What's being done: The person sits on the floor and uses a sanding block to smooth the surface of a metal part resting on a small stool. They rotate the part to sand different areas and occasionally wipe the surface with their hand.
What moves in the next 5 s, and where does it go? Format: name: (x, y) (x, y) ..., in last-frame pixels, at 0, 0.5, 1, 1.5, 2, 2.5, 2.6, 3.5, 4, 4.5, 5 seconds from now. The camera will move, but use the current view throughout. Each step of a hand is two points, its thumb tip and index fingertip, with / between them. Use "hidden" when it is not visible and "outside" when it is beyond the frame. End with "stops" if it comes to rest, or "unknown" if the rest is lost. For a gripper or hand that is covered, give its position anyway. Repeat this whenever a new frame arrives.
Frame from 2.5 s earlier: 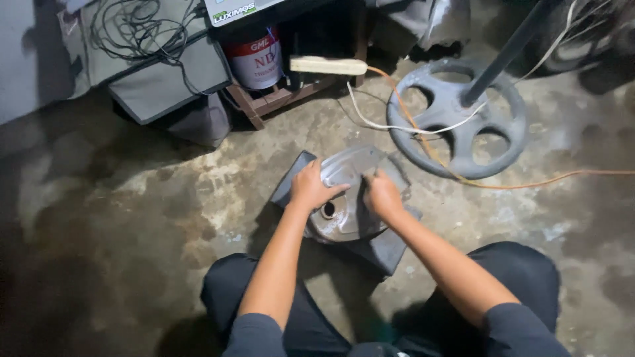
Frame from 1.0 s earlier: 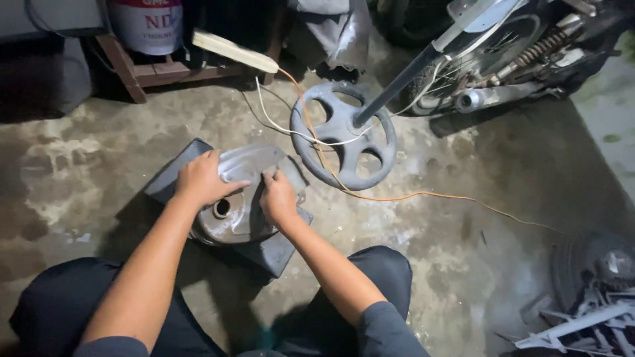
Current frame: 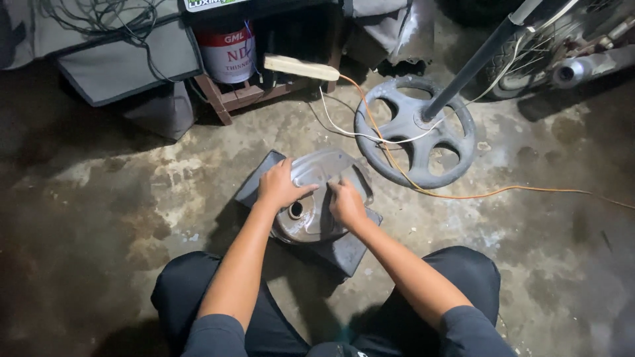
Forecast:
folded grey sandpaper: (355, 182) (357, 181) (356, 176) (360, 187) (361, 187) (363, 186) (360, 182) (370, 183) (368, 180) (362, 182) (360, 185)
left hand: (316, 189)/(293, 164) (318, 189)/(294, 164) (313, 196)/(287, 171) (311, 198)/(289, 174) stops
right hand: (335, 194)/(328, 186) (335, 196)/(329, 186) (349, 185)/(350, 178) (335, 202)/(328, 193) (334, 202)/(328, 195) (334, 199)/(332, 196) (334, 199)/(332, 196) (345, 195)/(340, 185) (344, 196)/(338, 188) (339, 201)/(331, 192) (336, 204)/(329, 191)

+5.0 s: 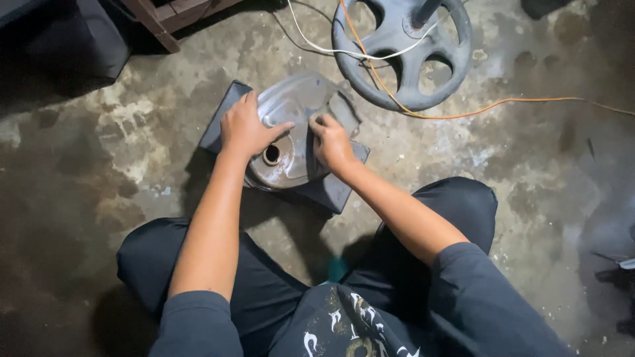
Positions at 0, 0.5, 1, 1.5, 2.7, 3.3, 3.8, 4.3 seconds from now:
right hand: (315, 136)/(305, 121) (318, 130)/(312, 116) (318, 126)/(312, 114) (319, 125)/(312, 112) (313, 121)/(312, 119) (312, 122)/(307, 118) (310, 129)/(305, 124) (313, 124)/(308, 120)

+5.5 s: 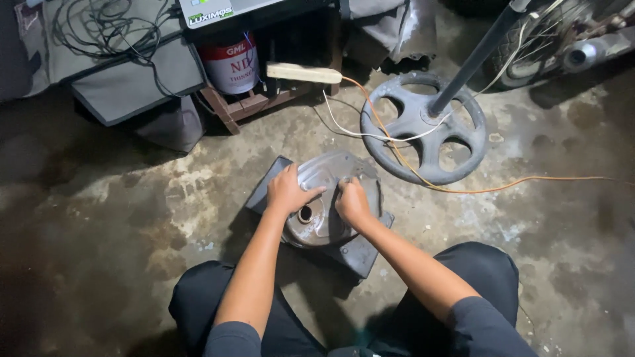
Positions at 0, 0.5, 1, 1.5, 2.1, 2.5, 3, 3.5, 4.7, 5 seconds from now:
right hand: (342, 193)/(340, 192) (343, 192)/(340, 188) (341, 197)/(338, 195) (340, 194)/(339, 191) (342, 194)/(338, 193) (343, 194)/(340, 189) (343, 194)/(340, 187) (341, 197)/(338, 189) (348, 193)/(345, 179) (348, 193)/(345, 180)

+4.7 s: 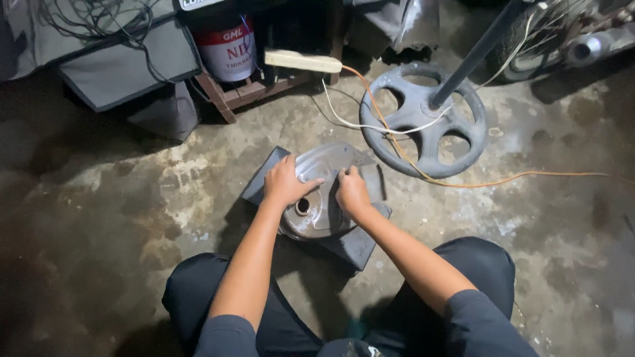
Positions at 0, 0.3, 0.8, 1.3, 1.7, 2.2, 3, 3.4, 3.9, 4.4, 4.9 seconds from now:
right hand: (346, 184)/(342, 171) (345, 185)/(342, 172) (344, 192)/(340, 178) (345, 189)/(341, 174) (341, 193)/(338, 178) (346, 187)/(345, 169) (340, 190)/(336, 189) (341, 186)/(337, 179) (338, 192)/(335, 186) (344, 182)/(339, 177) (338, 193)/(334, 184)

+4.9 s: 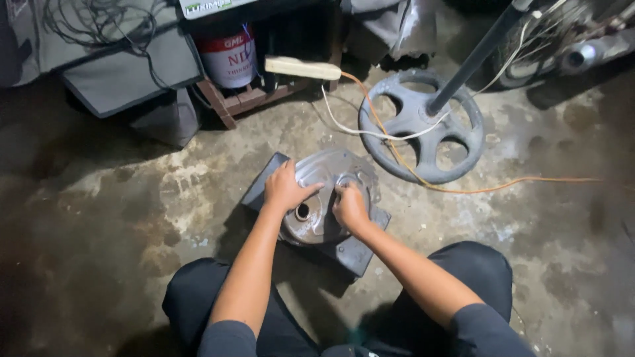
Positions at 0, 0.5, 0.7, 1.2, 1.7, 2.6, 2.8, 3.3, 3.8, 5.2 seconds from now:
folded grey sandpaper: (361, 193) (370, 189) (363, 191) (365, 190) (371, 186) (364, 190) (366, 189) (371, 185) (358, 190) (349, 199)
right hand: (338, 199)/(334, 190) (342, 194)/(339, 184) (338, 196)/(335, 190) (340, 194)/(337, 189) (343, 189)/(339, 186) (339, 197)/(336, 193) (338, 196)/(336, 193) (343, 188)/(340, 186) (352, 176)/(350, 170) (341, 185)/(348, 188)

